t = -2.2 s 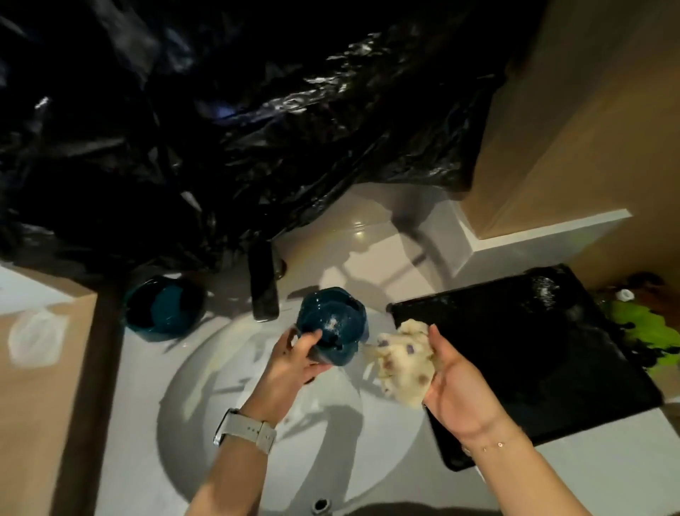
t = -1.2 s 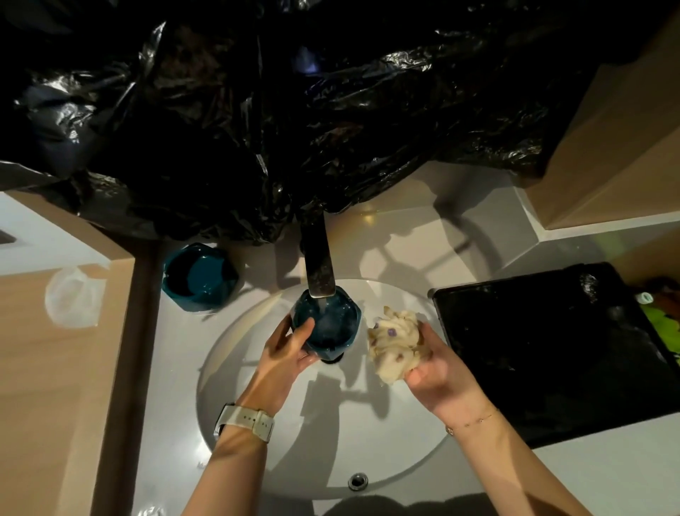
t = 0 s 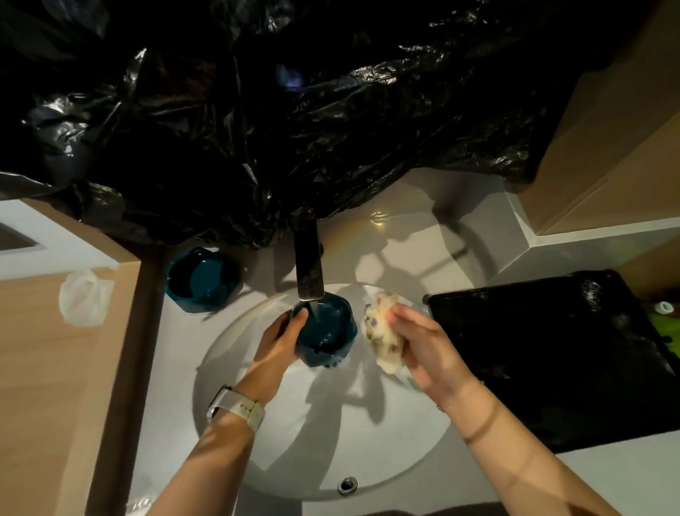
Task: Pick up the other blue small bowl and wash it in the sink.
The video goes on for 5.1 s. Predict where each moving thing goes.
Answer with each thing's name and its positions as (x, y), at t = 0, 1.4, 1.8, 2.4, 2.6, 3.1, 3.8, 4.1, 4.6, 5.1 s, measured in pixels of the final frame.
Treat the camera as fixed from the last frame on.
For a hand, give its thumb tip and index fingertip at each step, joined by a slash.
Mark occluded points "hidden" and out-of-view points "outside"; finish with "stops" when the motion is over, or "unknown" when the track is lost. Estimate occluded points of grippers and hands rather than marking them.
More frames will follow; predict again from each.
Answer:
small dark blue faceted bowl: (325, 329) hidden (321, 335) (320, 336) (321, 338) (311, 336) (344, 341) (348, 337) (359, 325) (351, 329)
cream patterned dishcloth: (384, 332) (333, 313) (327, 323) (325, 330) (330, 324) (362, 342) (365, 318) (373, 330) (381, 306) (373, 308)
right hand: (386, 316)/(377, 314) (331, 334)/(323, 339) (332, 323)/(322, 326) (334, 334)/(325, 352) (336, 327)/(330, 333) (369, 328)/(362, 336) (354, 318)/(369, 306) (365, 304)/(350, 330) (373, 293)/(364, 311) (363, 300)/(358, 306)

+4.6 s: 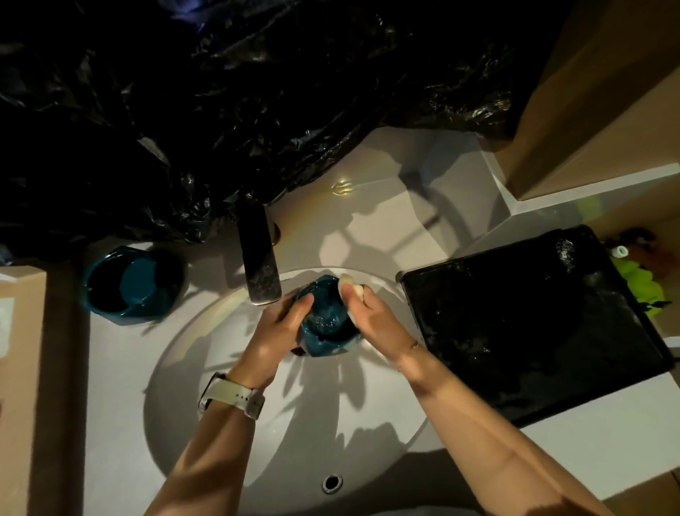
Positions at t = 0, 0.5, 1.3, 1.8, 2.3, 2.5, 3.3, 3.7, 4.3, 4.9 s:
small dark blue faceted bowl: (328, 316) (319, 321) (296, 314) (281, 335) (271, 327) (272, 330) (272, 338) (276, 344) (293, 342) (280, 350)
cream patterned dishcloth: (351, 291) (342, 295) (325, 296) (309, 313) (304, 314) (303, 319) (305, 318) (308, 333) (328, 329) (290, 309)
left hand: (311, 295)/(321, 288) (309, 319)/(300, 310) (279, 289)/(275, 283) (267, 297)/(276, 311) (249, 290)/(260, 298) (252, 303)/(257, 311) (250, 310)/(259, 310) (259, 301)/(269, 314) (271, 367)/(272, 342) (276, 321)/(293, 322)
right hand: (340, 280)/(334, 297) (330, 289)/(326, 292) (313, 287)/(300, 293) (301, 305)/(289, 314) (294, 305)/(281, 305) (291, 311)/(282, 311) (296, 309)/(277, 314) (299, 322)/(277, 326) (299, 301)/(292, 319) (281, 320)/(271, 314)

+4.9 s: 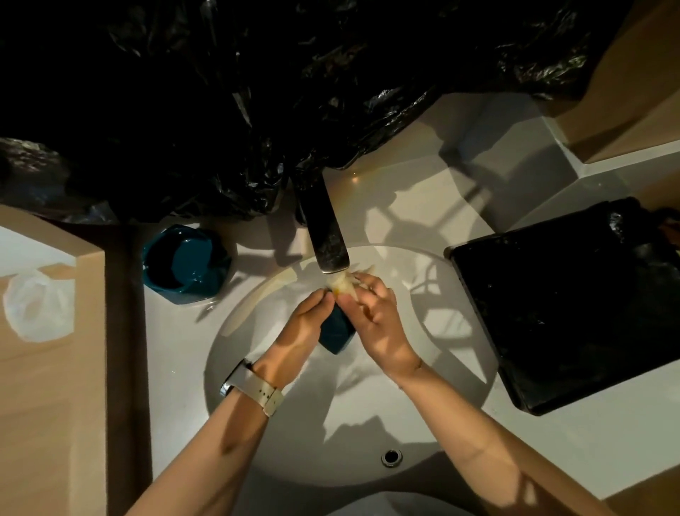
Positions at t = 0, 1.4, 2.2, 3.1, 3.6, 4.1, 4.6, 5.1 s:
small dark blue faceted bowl: (337, 325) (317, 304) (322, 317) (324, 313) (323, 333) (321, 311) (324, 311) (326, 318)
cream patterned dishcloth: (345, 283) (353, 289) (330, 293) (334, 285) (318, 304) (357, 314) (355, 287) (365, 349)
left hand: (332, 296)/(347, 298) (279, 279)/(309, 275) (291, 292)/(324, 293) (302, 290)/(325, 287) (319, 312)/(336, 304) (287, 293)/(313, 287) (316, 275)/(315, 289) (311, 291)/(328, 291)
right hand: (338, 294)/(327, 289) (348, 295)/(330, 289) (324, 297)/(328, 315) (332, 290)/(340, 309) (320, 320)/(312, 315) (353, 324)/(358, 295) (350, 288)/(333, 288) (350, 275)/(319, 294)

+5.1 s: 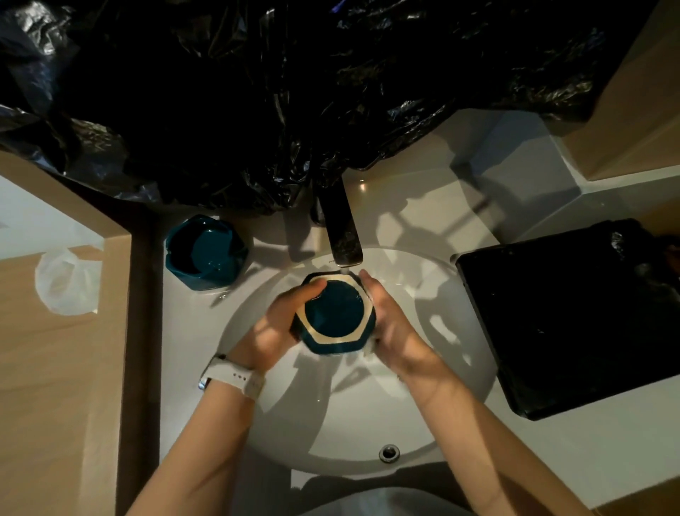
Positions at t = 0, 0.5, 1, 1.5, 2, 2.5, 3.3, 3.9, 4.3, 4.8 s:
small dark blue faceted bowl: (336, 312) (331, 320) (333, 310) (323, 304) stops
cream patterned dishcloth: (371, 344) (354, 296) (351, 285) (335, 311) (333, 325) (345, 308) (341, 318) stops
left hand: (323, 284)/(338, 287) (312, 281)/(337, 297) (318, 272)/(338, 290) (320, 266)/(330, 271) (316, 272)/(344, 290) (322, 260)/(334, 258) (331, 270)/(341, 274) (316, 266)/(351, 280) (320, 275)/(338, 273) (317, 272)/(349, 283)
right hand: (361, 273)/(330, 288) (339, 291)/(326, 293) (334, 271)/(327, 285) (326, 279)/(321, 310) (326, 300)/(318, 314) (340, 262)/(327, 293) (336, 271)/(323, 297) (334, 277)/(324, 296) stops

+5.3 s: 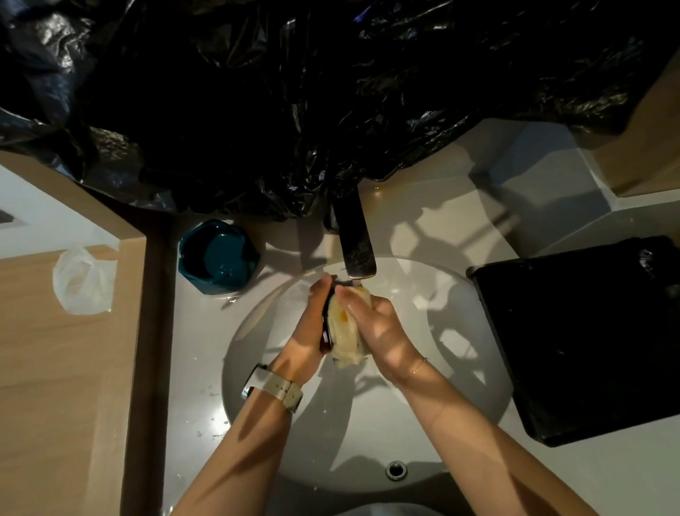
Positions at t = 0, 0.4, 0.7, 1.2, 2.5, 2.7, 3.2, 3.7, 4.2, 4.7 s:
small dark blue faceted bowl: (334, 315) (339, 315) (340, 309) (339, 299) (343, 318) (346, 315) (346, 307) (357, 325) (347, 313) (335, 320)
cream patterned dishcloth: (347, 327) (358, 318) (367, 320) (377, 312) (365, 333) (370, 324) (374, 331) (400, 314) (381, 314) (348, 319)
left hand: (331, 274)/(360, 287) (342, 277)/(350, 282) (354, 282)/(345, 277) (330, 288)/(341, 288) (315, 285)/(338, 297) (334, 280)/(345, 290) (352, 326)/(347, 327) (327, 295)/(359, 298) (322, 287)/(335, 290) (328, 289)/(322, 301)
right hand: (340, 288)/(332, 304) (350, 277)/(341, 296) (367, 281)/(348, 289) (391, 281)/(359, 300) (363, 344)/(347, 340) (385, 294)/(355, 295) (360, 294)/(361, 301) (371, 307)/(367, 302) (384, 312)/(387, 327) (353, 321)/(344, 310)

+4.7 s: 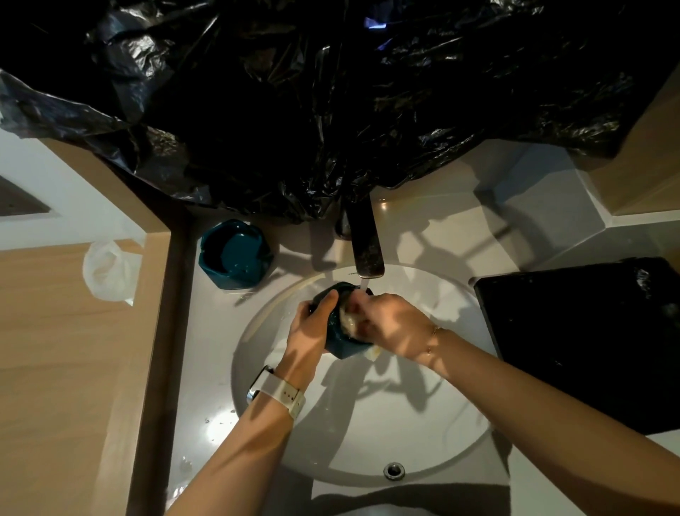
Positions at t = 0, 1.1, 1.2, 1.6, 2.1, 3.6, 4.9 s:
small dark blue faceted bowl: (341, 320) (346, 326) (347, 327) (348, 329) (350, 339) (346, 331) (353, 325)
cream patterned dishcloth: (354, 319) (346, 319) (347, 327) (348, 333) (361, 354) (354, 334) (380, 288)
left hand: (336, 290)/(330, 302) (331, 288)/(333, 304) (332, 290)/(337, 306) (338, 295)/(337, 309) (338, 305)/(341, 322) (330, 296)/(330, 313) (339, 288)/(332, 307)
right hand: (359, 321)/(351, 310) (353, 324)/(348, 325) (349, 334)/(340, 337) (349, 334)/(348, 343) (353, 336)/(348, 338) (358, 352)/(356, 338) (367, 314)/(375, 295)

